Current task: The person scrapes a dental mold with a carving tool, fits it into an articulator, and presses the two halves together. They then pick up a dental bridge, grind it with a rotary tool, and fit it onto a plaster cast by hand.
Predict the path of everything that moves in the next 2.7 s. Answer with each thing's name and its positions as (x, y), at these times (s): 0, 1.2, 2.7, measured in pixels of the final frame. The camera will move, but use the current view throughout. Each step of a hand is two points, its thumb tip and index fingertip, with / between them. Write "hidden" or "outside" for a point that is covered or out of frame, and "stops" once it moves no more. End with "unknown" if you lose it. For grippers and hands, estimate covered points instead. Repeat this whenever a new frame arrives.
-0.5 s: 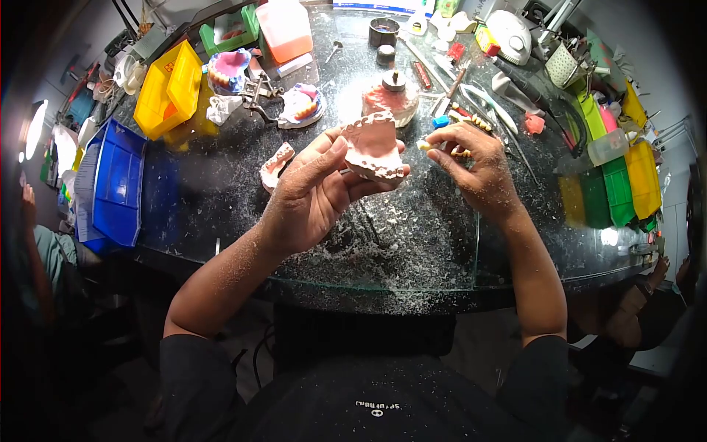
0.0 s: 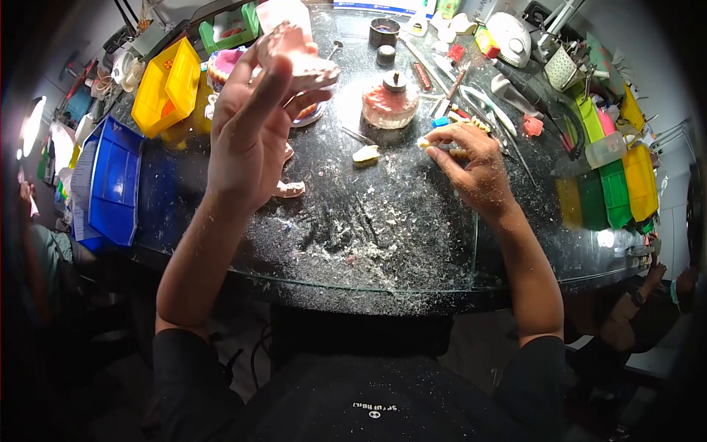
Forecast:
pink plaster dental cast: (296, 60) (367, 170) (349, 162)
small ivory dental bridge: (424, 144) (412, 150) (402, 212)
left hand: (277, 62)/(281, 39) (362, 153)/(371, 147) (388, 220)/(400, 205)
right hand: (433, 153)/(435, 141) (420, 153)/(416, 138) (580, 62)/(582, 52)

